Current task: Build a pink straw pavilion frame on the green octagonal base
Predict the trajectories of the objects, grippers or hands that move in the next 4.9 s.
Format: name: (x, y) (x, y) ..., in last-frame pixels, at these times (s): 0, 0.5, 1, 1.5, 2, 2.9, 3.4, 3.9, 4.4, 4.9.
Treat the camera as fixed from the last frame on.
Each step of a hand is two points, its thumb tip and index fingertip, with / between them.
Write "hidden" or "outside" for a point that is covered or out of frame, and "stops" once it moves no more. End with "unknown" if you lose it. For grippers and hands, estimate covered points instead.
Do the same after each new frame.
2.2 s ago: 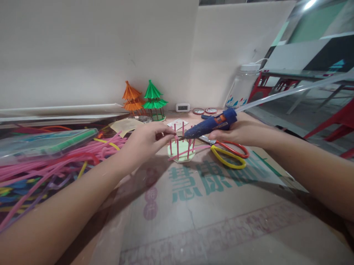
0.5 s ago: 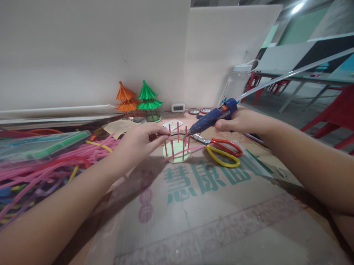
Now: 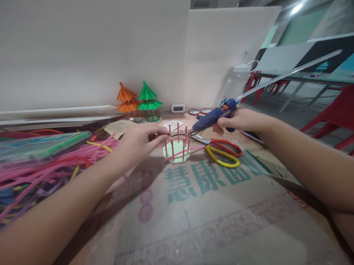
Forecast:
blue hot glue gun: (215, 116) (184, 110) (181, 117) stops
long pink straw: (185, 153) (185, 153) (185, 153) (181, 136) (180, 129) (180, 124) (178, 131) stops
left hand: (167, 135)/(168, 137) (156, 122)/(158, 123) (157, 122)/(159, 122) (158, 123)/(159, 122) (157, 123)/(159, 124) (164, 129)/(169, 127) (172, 132)/(173, 125) (175, 142)/(173, 124) (176, 142)/(175, 128) (174, 141)/(174, 127)
right hand: (211, 124)/(221, 132) (182, 119)/(187, 118) (199, 131)/(199, 132) (196, 140)/(198, 145) (193, 134)/(200, 141) (214, 107)/(214, 110) (178, 128)/(177, 133) (185, 129)/(186, 132) (183, 131)/(184, 134) (182, 130)/(185, 133)

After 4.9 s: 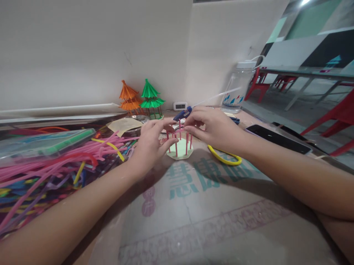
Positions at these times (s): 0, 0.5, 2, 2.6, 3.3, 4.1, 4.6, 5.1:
long pink straw: (181, 130) (181, 130) (191, 131) (194, 131) (196, 130) (188, 133) (182, 133) (181, 133)
left hand: (175, 138)/(176, 124) (177, 139)/(175, 130) (177, 139)/(177, 136) (184, 141)/(185, 132) (185, 134)/(182, 136) (179, 143)/(178, 127) (176, 139)/(176, 135) (180, 139)/(180, 133)
right hand: (184, 127)/(187, 131) (185, 129)/(186, 133) (189, 143)/(183, 145) (185, 141)/(186, 149) (185, 142)/(184, 148) (194, 132)/(193, 132) (181, 133)/(181, 136) (180, 133)/(181, 136)

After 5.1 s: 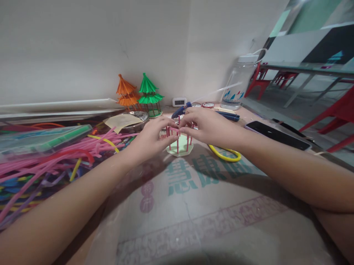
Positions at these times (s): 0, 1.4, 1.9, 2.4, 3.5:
long pink straw: (180, 129) (182, 128) (184, 127) (181, 128) (200, 125)
left hand: (179, 135)/(179, 130) (179, 135)/(178, 132) (179, 136)/(178, 131) (179, 136)/(178, 132) (188, 119)/(186, 123)
right hand: (179, 129)/(180, 132) (182, 123)/(181, 126) (186, 128)/(177, 131) (185, 127)/(178, 133) (190, 137)/(184, 137)

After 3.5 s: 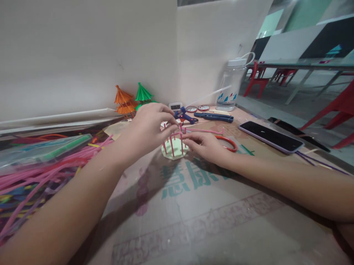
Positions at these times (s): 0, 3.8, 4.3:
left hand: (177, 125)/(176, 128) (170, 160)/(159, 136) (166, 156)/(160, 135)
right hand: (182, 141)/(177, 141) (180, 172)/(182, 179) (185, 151)/(180, 151)

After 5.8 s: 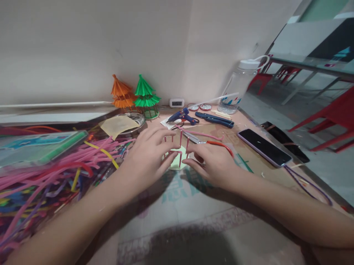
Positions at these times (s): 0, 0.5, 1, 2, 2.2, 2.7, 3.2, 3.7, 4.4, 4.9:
left hand: (176, 151)/(177, 149) (177, 151)/(178, 150) (176, 151)/(177, 151) (173, 167)/(170, 145) (171, 163)/(169, 144) (171, 166)/(172, 144) (174, 167)/(169, 134) (173, 169)/(168, 134) (174, 166)/(165, 133) (174, 167)/(172, 140)
right hand: (183, 161)/(186, 153) (180, 157)/(184, 153) (182, 156)/(184, 156) (188, 160)/(183, 158) (186, 164)/(183, 164) (198, 153)/(201, 161) (195, 144)/(196, 153) (195, 145)/(194, 153) (196, 146)/(194, 153) (192, 156)/(189, 155)

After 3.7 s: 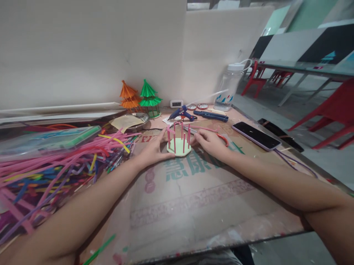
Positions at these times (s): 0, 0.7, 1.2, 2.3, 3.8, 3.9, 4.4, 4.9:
long pink straw: (185, 126) (185, 126) (187, 126) (188, 123) (189, 113) (186, 108) (191, 98) (199, 107)
left hand: (176, 156)/(169, 127) (175, 153)/(167, 127) (176, 154)/(173, 133) (174, 149)/(172, 132) (161, 110)/(163, 119) (152, 104)/(156, 113) (156, 105)/(155, 114) (172, 113)/(172, 123)
right hand: (194, 134)/(193, 141) (194, 134)/(193, 141) (191, 142)/(189, 143) (199, 125)/(197, 125) (212, 111)/(208, 117) (217, 108)/(212, 114) (227, 90)/(225, 100) (226, 91)/(217, 84)

